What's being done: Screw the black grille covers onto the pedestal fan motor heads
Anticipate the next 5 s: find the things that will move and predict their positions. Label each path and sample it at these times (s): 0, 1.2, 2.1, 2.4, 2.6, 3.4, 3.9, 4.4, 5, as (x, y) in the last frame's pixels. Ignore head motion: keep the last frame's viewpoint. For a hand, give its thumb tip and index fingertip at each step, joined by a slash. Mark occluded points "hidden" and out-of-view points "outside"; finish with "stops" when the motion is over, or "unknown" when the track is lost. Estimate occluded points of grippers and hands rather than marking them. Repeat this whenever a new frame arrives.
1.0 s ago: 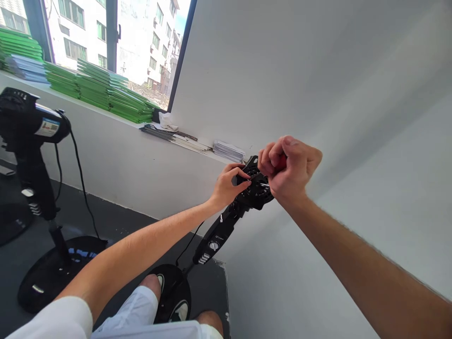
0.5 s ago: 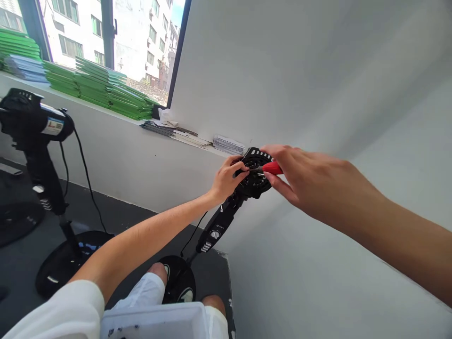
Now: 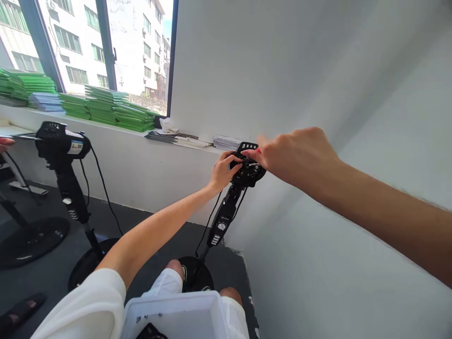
left hand: (239, 164)/(241, 162) (236, 165)/(240, 162) (237, 166)/(242, 161) (236, 166)/(240, 161) (237, 166)/(242, 161) (236, 166)/(241, 159) (236, 165)/(239, 151) (236, 165)/(241, 160) (235, 165)/(239, 158)

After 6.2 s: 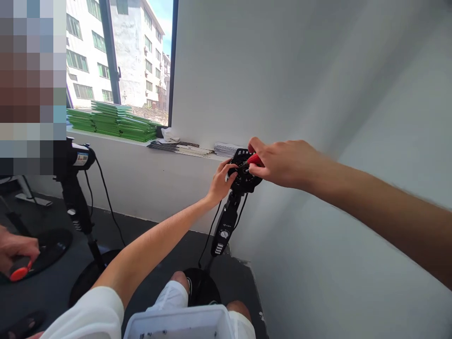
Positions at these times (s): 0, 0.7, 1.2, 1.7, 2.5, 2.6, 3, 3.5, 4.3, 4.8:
red-handled screwdriver: (253, 160) (252, 156) (253, 161) (260, 214) outside outside (278, 326) (275, 305) (249, 333) outside
round black grille cover: hidden hidden outside outside (198, 316) (227, 313) (251, 288) (249, 255) (204, 294) outside
left hand: (234, 172)/(237, 168) (234, 171)/(236, 166) (234, 174)/(230, 161) outside/(165, 338) (194, 317)/(209, 291) outside/(220, 265) (234, 328)/(246, 243) (231, 243)/(222, 210) (200, 295)/(195, 285) (163, 319)/(168, 314)

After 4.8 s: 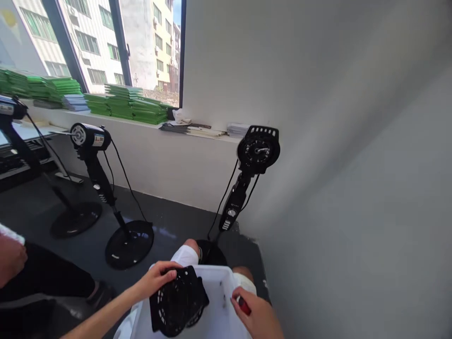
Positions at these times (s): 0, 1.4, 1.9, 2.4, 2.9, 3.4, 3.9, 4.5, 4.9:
red-handled screwdriver: (243, 305) (211, 316) (240, 292) (279, 260) (282, 143) (281, 137) (290, 150) (290, 147) (288, 154)
round black grille cover: (178, 301) (172, 321) (172, 321) hidden hidden hidden hidden hidden hidden
left hand: (177, 275)/(182, 273) (207, 309)/(204, 306) (218, 318)/(217, 318) (238, 234)/(242, 239) (261, 130)/(262, 125) (260, 133)/(261, 127) (259, 134)/(261, 126) (261, 140)/(267, 133) (265, 139)/(269, 135)
right hand: (234, 301)/(232, 303) (208, 312)/(202, 312) unknown

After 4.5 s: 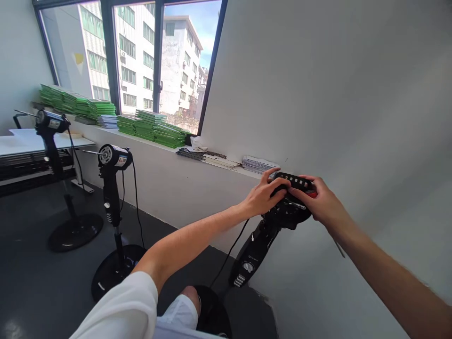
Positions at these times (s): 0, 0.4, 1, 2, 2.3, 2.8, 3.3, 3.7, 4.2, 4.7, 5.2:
red-handled screwdriver: (318, 203) (315, 210) (348, 207) (347, 192) (334, 195) (331, 180) (328, 181) (329, 185) (331, 184) (327, 191) (321, 191)
right hand: (288, 187)/(296, 178) (292, 185)/(300, 185) (339, 180)/(332, 189) (366, 166)/(348, 195) (349, 183)/(336, 198) (317, 183)/(345, 185) (321, 181)/(340, 187) (323, 185)/(330, 184) (320, 182)/(331, 185) (319, 189)/(330, 190) (316, 187)/(328, 188)

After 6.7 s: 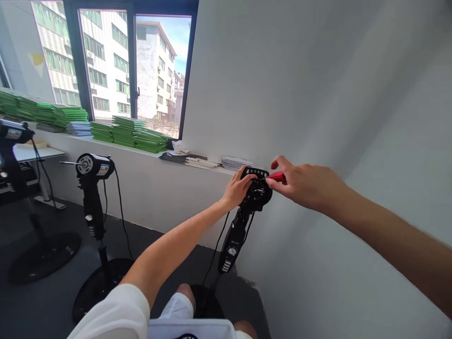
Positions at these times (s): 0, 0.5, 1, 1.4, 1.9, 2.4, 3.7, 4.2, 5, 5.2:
red-handled screwdriver: (275, 177) (281, 177) (279, 176) (277, 177) (278, 174) (280, 173) (277, 176) (275, 173) (285, 170) (283, 172)

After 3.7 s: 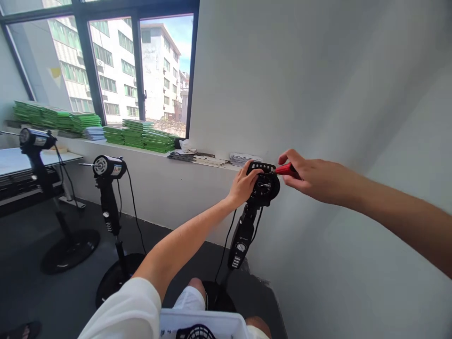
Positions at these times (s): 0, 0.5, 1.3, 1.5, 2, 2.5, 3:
red-handled screwdriver: (284, 170) (281, 168) (292, 164) (290, 166) (286, 170) stops
left hand: (256, 175)/(264, 172) (257, 173)/(265, 170) (255, 176)/(264, 174) (255, 176)/(265, 174) (256, 173)/(264, 170) (257, 176)/(265, 173) (264, 169)/(268, 165)
right hand: (281, 173)/(281, 167) (278, 169)/(282, 164) (282, 168)/(294, 170) unknown

